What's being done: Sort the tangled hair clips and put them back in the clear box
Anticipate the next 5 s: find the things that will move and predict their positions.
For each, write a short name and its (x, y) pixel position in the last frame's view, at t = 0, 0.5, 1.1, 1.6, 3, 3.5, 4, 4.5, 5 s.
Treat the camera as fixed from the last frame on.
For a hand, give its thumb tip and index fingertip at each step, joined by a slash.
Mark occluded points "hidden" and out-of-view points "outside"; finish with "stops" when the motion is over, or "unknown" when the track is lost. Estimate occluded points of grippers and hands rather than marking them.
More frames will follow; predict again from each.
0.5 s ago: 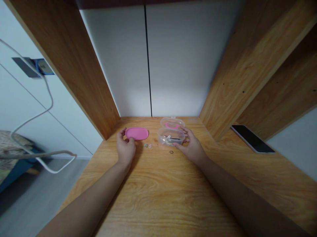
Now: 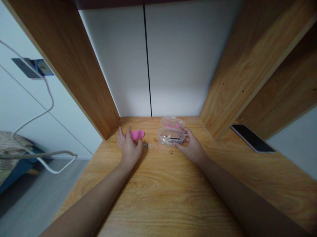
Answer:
clear plastic box with hinged lid: (172, 134) (172, 134) (172, 134) (172, 134) (169, 142) (170, 143) (170, 144) (170, 145) (171, 146)
left hand: (139, 139)/(131, 129) (174, 180)/(177, 154) (163, 157)/(162, 157) (151, 146)/(151, 144) (160, 155)/(157, 141) (160, 157)/(158, 139) (160, 157)/(159, 140) stops
right hand: (175, 144)/(180, 127) (174, 143)/(179, 127) (175, 143)/(179, 128) (174, 143)/(180, 127) (183, 140)/(181, 136) (186, 140)/(190, 135) (186, 141)/(184, 143) (187, 144)/(186, 146) (188, 146)/(188, 148)

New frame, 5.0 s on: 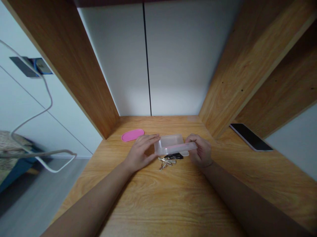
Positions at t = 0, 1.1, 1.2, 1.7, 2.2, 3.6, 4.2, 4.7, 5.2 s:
clear plastic box with hinged lid: (171, 145) (164, 134) (163, 132) (164, 136) (163, 135) (166, 131) stops
left hand: (159, 154)/(161, 139) (156, 147)/(156, 135) (155, 145)/(155, 138) (156, 148)/(155, 135) (153, 147)/(155, 132) (155, 149)/(158, 134) (157, 151)/(163, 142) (162, 169)/(168, 161) (160, 161)/(163, 161)
right hand: (188, 145)/(188, 146) (177, 140)/(186, 122) (175, 142)/(181, 124) (176, 143)/(174, 133) (176, 142)/(173, 140) (176, 141)/(173, 138) (178, 145)/(174, 144) (175, 157)/(168, 155) (176, 157)/(169, 155)

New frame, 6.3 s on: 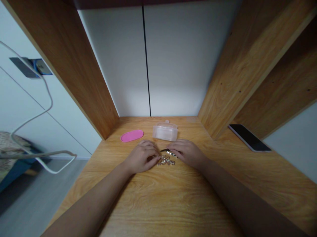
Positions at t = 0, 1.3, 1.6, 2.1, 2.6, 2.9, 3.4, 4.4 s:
ornate gold hair clip: hidden hidden hidden hidden (153, 141) (154, 140) (157, 145) (161, 152)
silver metal hair clips: (167, 161) (165, 162) (161, 158) (165, 157) (168, 158) stops
left hand: (160, 158)/(160, 159) (154, 149)/(157, 149) (152, 149)/(157, 143) (150, 146)/(160, 139) (151, 144)/(153, 143) (149, 144)/(152, 142) (153, 146)/(157, 141) (159, 154)/(161, 152)
right hand: (171, 150)/(166, 150) (167, 162)/(165, 161) (166, 158)/(166, 159) (168, 156)/(164, 155) (171, 152)/(165, 151) (171, 154)/(166, 152) (167, 154)/(168, 153) (168, 152)/(167, 151)

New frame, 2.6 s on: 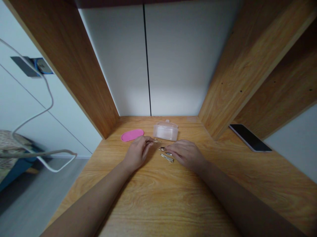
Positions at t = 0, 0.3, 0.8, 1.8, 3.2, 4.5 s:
ornate gold hair clip: (153, 141) (154, 140) (157, 145) (161, 151) (156, 142) (152, 138)
ornate gold hair clip: hidden hidden hidden (166, 149) (169, 143) (170, 141)
left hand: (151, 144)/(153, 142) (149, 143)/(153, 141) (153, 146)/(158, 141) (159, 153)/(161, 152) (159, 150)/(156, 142) (157, 144)/(155, 142)
right hand: (171, 152)/(165, 150) (171, 153)/(167, 151) (167, 154)/(169, 153) (168, 152)/(168, 150) (171, 146)/(167, 139) (172, 143)/(173, 143)

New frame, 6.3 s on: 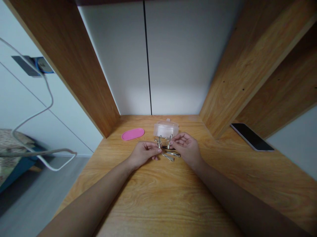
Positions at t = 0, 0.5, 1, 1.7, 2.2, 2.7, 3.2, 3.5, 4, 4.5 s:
ornate gold hair clip: (159, 142) (160, 143) (160, 142) (160, 142) (160, 143) (160, 143) (160, 142) (160, 142) (160, 142) (161, 149)
ornate gold hair clip: (169, 142) (169, 142) (169, 142) (169, 142) (169, 142) (169, 142) (169, 142) (169, 142) (169, 142) (165, 147)
right hand: (169, 142)/(176, 140) (169, 142)/(175, 141) (169, 141)/(175, 142) (169, 142)/(175, 142) (169, 142)/(175, 142) (169, 142)/(175, 142) (169, 142)/(175, 142) (169, 142)/(175, 142) (169, 143)/(175, 142) (166, 148)/(172, 147)

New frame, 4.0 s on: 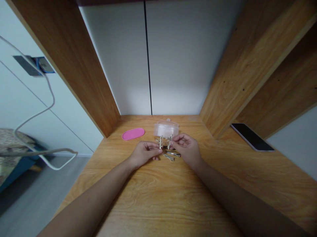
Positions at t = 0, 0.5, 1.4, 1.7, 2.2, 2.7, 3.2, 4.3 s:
clear plastic box with hinged lid: (166, 130) (166, 130) (166, 130) (166, 130) (166, 131) (165, 133) stops
ornate gold hair clip: (160, 142) (162, 148) (160, 149) (159, 146) (159, 149) (159, 145) (154, 137) hidden
ornate gold hair clip: (169, 142) (166, 147) (162, 149) (162, 147) (163, 149) (162, 145) (158, 137) hidden
left hand: (164, 152)/(162, 152) (166, 156)/(163, 156) (166, 157)/(160, 160) (164, 153)/(156, 156) (160, 151)/(161, 148) (154, 145)/(157, 142) (149, 140)/(150, 135) (153, 145)/(157, 135)
right hand: (170, 142)/(175, 142) (166, 147)/(172, 146) (163, 150)/(168, 150) (168, 144)/(171, 140) (174, 140)/(177, 126) (174, 142)/(172, 137) (170, 146)/(167, 146) (174, 140)/(171, 136)

